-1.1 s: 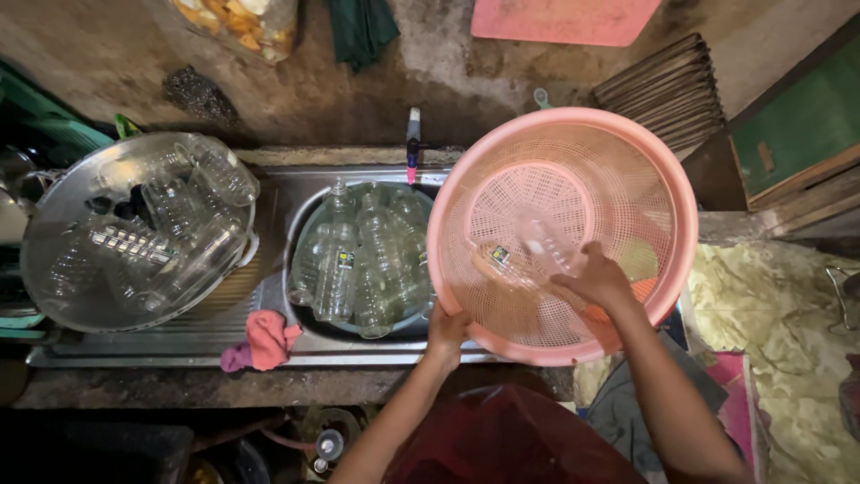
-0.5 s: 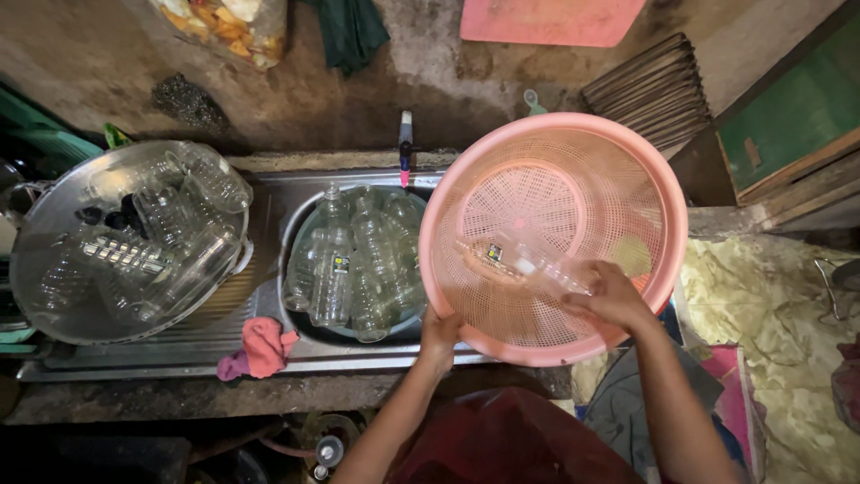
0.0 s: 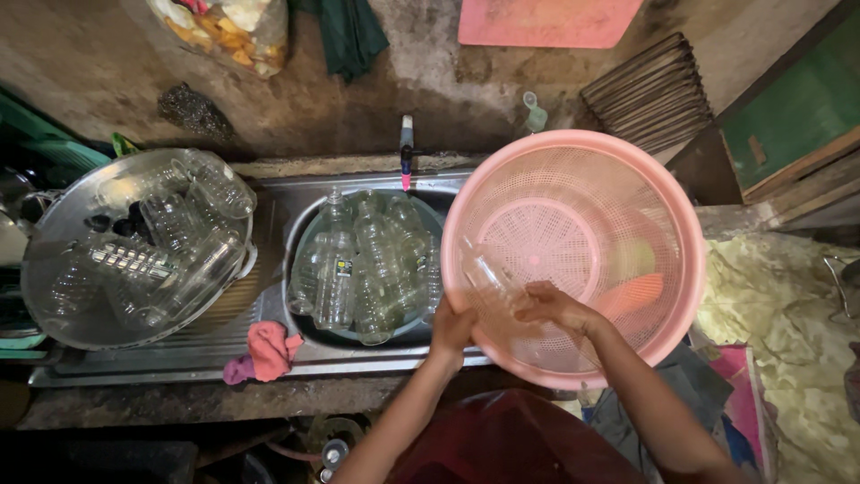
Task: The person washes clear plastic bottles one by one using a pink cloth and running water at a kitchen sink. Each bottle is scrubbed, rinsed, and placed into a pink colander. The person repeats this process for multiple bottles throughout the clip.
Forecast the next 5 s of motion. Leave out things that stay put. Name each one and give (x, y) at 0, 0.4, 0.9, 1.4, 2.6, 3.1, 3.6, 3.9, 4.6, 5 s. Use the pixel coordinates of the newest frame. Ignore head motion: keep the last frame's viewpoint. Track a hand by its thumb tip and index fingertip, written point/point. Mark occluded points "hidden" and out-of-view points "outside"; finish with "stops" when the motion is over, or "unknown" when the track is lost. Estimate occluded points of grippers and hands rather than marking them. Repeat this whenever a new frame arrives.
pink plastic colander: (572, 258) (569, 269) (556, 275) (556, 275) (585, 283) (585, 280) (573, 291) (567, 287) stops
clear bottle with white label: (500, 290) (497, 289) (516, 253) (486, 260) (385, 243) (382, 239) (418, 238) (465, 239) (556, 285) (572, 252)
clear bottle with black-yellow label: (484, 285) (484, 285) (494, 254) (534, 265) (482, 233) (461, 237) (492, 242) (525, 261) (546, 279) (527, 267)
left hand: (474, 314)/(470, 291) (474, 297)/(453, 270) (502, 299)/(492, 254) (481, 277)/(509, 277) (361, 293)/(433, 251) (350, 285)/(417, 248) (389, 279)/(446, 244) (451, 258)/(492, 243) (519, 260)/(552, 271) (503, 248)/(523, 255)
right hand: (522, 317)/(518, 293) (519, 309)/(508, 302) (540, 317)/(521, 279) (549, 328)/(543, 295) (696, 328)/(718, 308) (685, 335)/(713, 313) (679, 342)/(693, 318) (658, 334)/(662, 310) (560, 317)/(583, 271) (566, 277)/(570, 227)

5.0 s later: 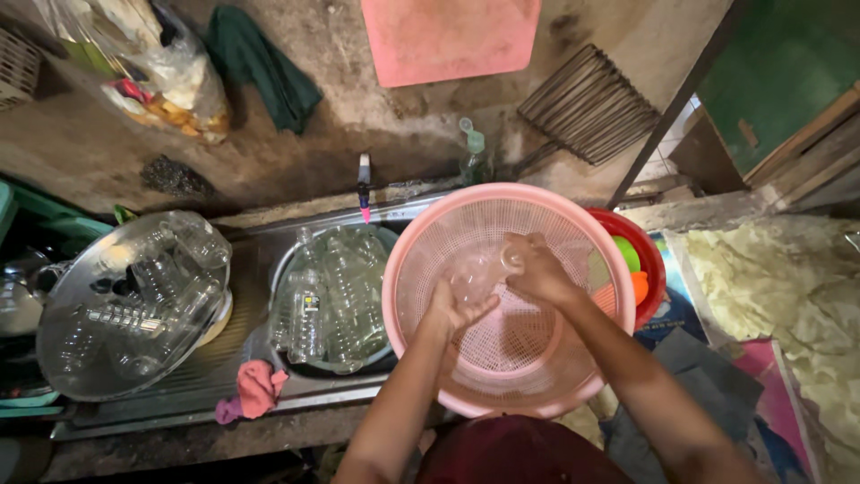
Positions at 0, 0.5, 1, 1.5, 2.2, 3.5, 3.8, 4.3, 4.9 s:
clear bottle with white label: (516, 258) (498, 241) (504, 245) (497, 229) (500, 228) (491, 220) stops
clear bottle with black-yellow label: (473, 278) (469, 301) (465, 275) (460, 243) (460, 243) (455, 228) stops
clear bottle with black-yellow label: (305, 301) (305, 301) (305, 301) (305, 301) (305, 301) (289, 292) (278, 289) (254, 261) (420, 263)
clear ribbed plastic bottle: (343, 285) (343, 285) (343, 285) (343, 285) (343, 285) (335, 269) (333, 264) (376, 230) (478, 255)
left hand: (451, 262)/(475, 267) (482, 284)/(458, 283) (478, 285)/(443, 261) (476, 262)/(435, 235) (459, 267)/(429, 238) (295, 332)/(269, 309) (288, 322)/(254, 303) (258, 277)/(204, 269) (430, 273)/(409, 241)
right hand: (508, 283)/(508, 235) (485, 247)/(503, 210) (495, 252)/(518, 211) (487, 248)/(509, 208) (487, 233)/(499, 215) (316, 298)/(332, 255) (314, 287)/(331, 252) (325, 233)/(348, 202) (453, 271)/(477, 235)

